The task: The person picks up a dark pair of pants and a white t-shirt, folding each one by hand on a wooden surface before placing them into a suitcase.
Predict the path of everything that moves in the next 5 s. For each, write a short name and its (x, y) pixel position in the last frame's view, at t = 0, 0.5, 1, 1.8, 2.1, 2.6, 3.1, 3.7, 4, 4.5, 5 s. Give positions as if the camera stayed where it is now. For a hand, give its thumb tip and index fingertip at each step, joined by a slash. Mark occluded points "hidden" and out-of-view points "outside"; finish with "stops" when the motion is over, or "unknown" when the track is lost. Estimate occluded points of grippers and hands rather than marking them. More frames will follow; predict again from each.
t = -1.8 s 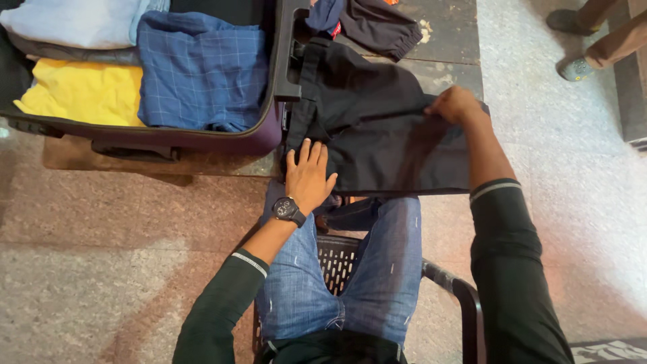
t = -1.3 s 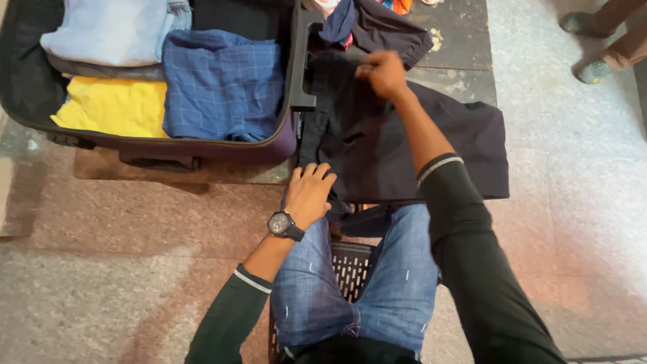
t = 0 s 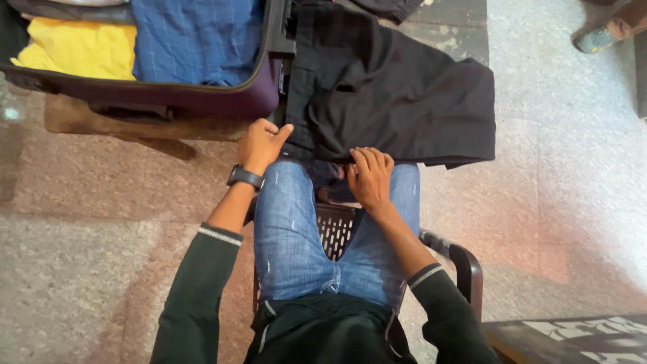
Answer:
left hand: (288, 127)/(275, 135) (277, 138)/(273, 147) (318, 135)/(316, 129) (355, 31)/(353, 30) (345, 27)/(346, 24) (330, 47)/(327, 43) (335, 45)/(333, 41) (321, 9)/(318, 10) (331, 17)/(328, 13) (335, 36)/(332, 36) (321, 35)/(319, 24)
right hand: (351, 165)/(352, 150) (366, 162)/(381, 146) (452, 108)/(453, 107) (469, 104)/(490, 95) (471, 101)/(491, 93) (469, 104)/(490, 95) (469, 101)/(491, 94) (378, 48)/(379, 42) (382, 47)/(383, 41) (361, 56)/(357, 50) (358, 47)/(368, 40)

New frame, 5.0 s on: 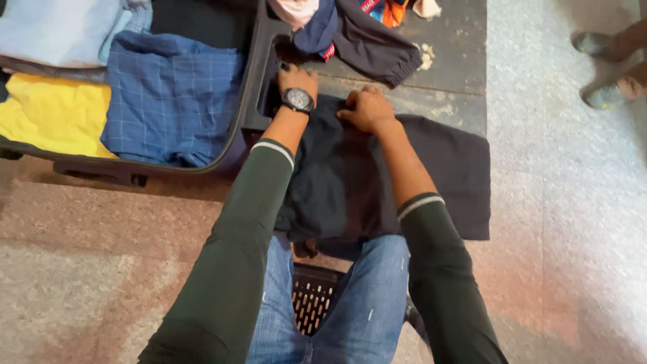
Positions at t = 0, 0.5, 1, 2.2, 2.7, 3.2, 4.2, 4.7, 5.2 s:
dark pants: (374, 172) (368, 169) (376, 160) (377, 163) (376, 166) (380, 161) (373, 174) (394, 171) (379, 160)
left hand: (307, 96)/(305, 85) (319, 94)/(313, 91) (351, 148)/(339, 98) (344, 195)/(339, 146) (308, 212)/(291, 174) (293, 176)/(287, 177) (304, 184)/(303, 162) (393, 137)/(366, 122) (328, 202)/(322, 169)
right hand: (342, 113)/(354, 105) (362, 118)/(375, 104) (427, 138)/(448, 116) (445, 172)/(474, 144) (335, 172)/(352, 143) (339, 171)/(356, 144) (387, 153)/(391, 135) (319, 146)/(326, 133) (317, 159)/(321, 152)

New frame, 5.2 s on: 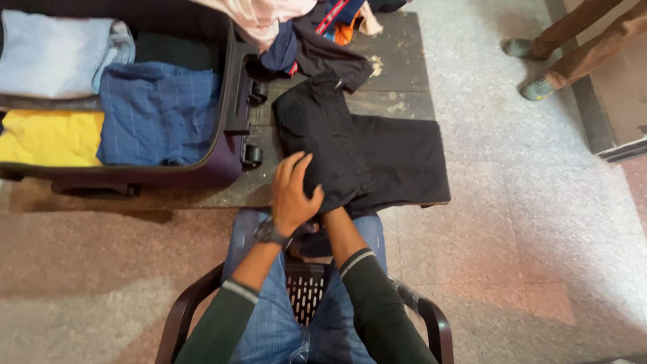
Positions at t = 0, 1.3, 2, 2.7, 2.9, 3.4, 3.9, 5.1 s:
dark pants: (356, 154) (353, 163) (364, 162) (367, 166) (349, 168) (356, 170) (358, 163) (346, 159)
left hand: (317, 186)/(307, 156) (286, 228)/(290, 189) (315, 162)/(306, 139) (302, 142)/(284, 124) (292, 161)/(265, 130) (284, 145)/(281, 119) (331, 178)/(321, 153) (330, 179)/(319, 155)
right hand: (301, 170)/(304, 164) (400, 159)/(409, 149) (322, 159)/(343, 138) (316, 164)/(335, 140) (347, 158)/(359, 142) (374, 174)/(376, 170) (452, 194)/(430, 191) (363, 183)/(368, 174)

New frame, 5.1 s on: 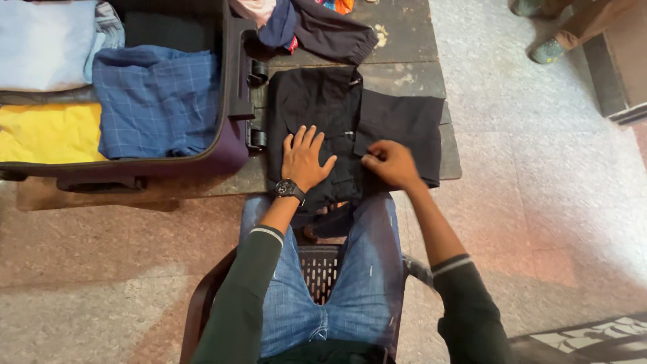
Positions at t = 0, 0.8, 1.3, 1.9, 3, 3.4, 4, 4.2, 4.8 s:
dark pants: (349, 136) (326, 145) (329, 139) (334, 141) outside (34, 126) (45, 116) (42, 112) (12, 128)
left hand: (333, 158)/(320, 133) (299, 132)/(297, 124) (319, 143)/(311, 119) (321, 163)/(282, 142) (89, 157)/(58, 153) (39, 95)/outside (83, 122)/(6, 71) (93, 151)/(10, 94) (124, 80)/(73, 40)
right hand: (367, 161)/(372, 152) (318, 143)/(328, 121) (326, 152)/(340, 127) (334, 155)/(349, 133) (39, 84)/(5, 29) (63, 89)/(68, 48) (86, 154)/(32, 93) (107, 170)/(42, 100) (148, 120)/(133, 70)

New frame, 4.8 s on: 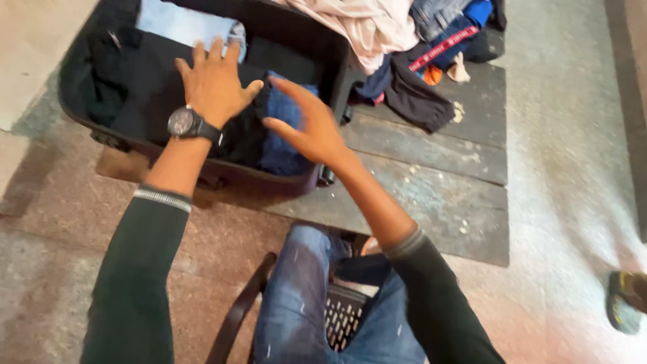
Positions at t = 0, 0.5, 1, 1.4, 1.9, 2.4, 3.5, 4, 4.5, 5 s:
white t-shirt: (362, 22) (362, 22) (362, 22) (362, 22) (362, 22) (362, 22) (351, 1) (360, 14) (396, 175) (398, 180)
left hand: (254, 88)/(231, 46) (275, 93)/(261, 86) (350, 251)/(374, 218) (351, 253)/(373, 217) (350, 252)/(372, 217) (347, 251)/(371, 217) (402, 101)/(399, 97) (407, 86)/(405, 82) (358, 263)/(347, 250) (353, 255)/(336, 243)
right hand: (275, 128)/(282, 86) (385, 222)/(400, 205) (391, 224)/(405, 207) (382, 245)/(403, 217) (383, 258)/(400, 220) (405, 252)/(419, 217) (396, 254)/(427, 222) (398, 250)/(428, 217) (410, 237)/(425, 220) (474, 224)/(482, 216)

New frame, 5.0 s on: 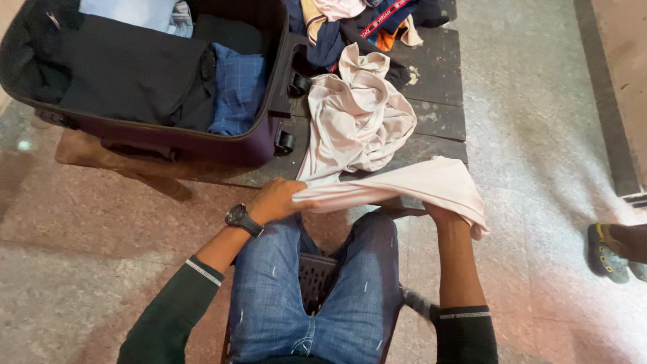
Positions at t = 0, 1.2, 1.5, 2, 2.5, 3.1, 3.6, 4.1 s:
white t-shirt: (364, 142) (343, 125) (346, 156) (349, 185) (435, 60) (356, 159) (354, 171) (367, 120)
left hand: (316, 204)/(300, 197) (317, 182)/(310, 147) (317, 200)/(322, 193) (322, 198)/(324, 190) (326, 3)/outside (330, 219)/(341, 187) (312, 168)/(309, 167) (299, 102)/(299, 108)
right hand: (428, 165)/(438, 160) (311, 198)/(318, 190) (360, 203)/(374, 181) (389, 210)/(386, 198) (607, 96)/(619, 93) (408, 226)/(399, 241) (400, 168)/(421, 146) (425, 55)/(450, 21)

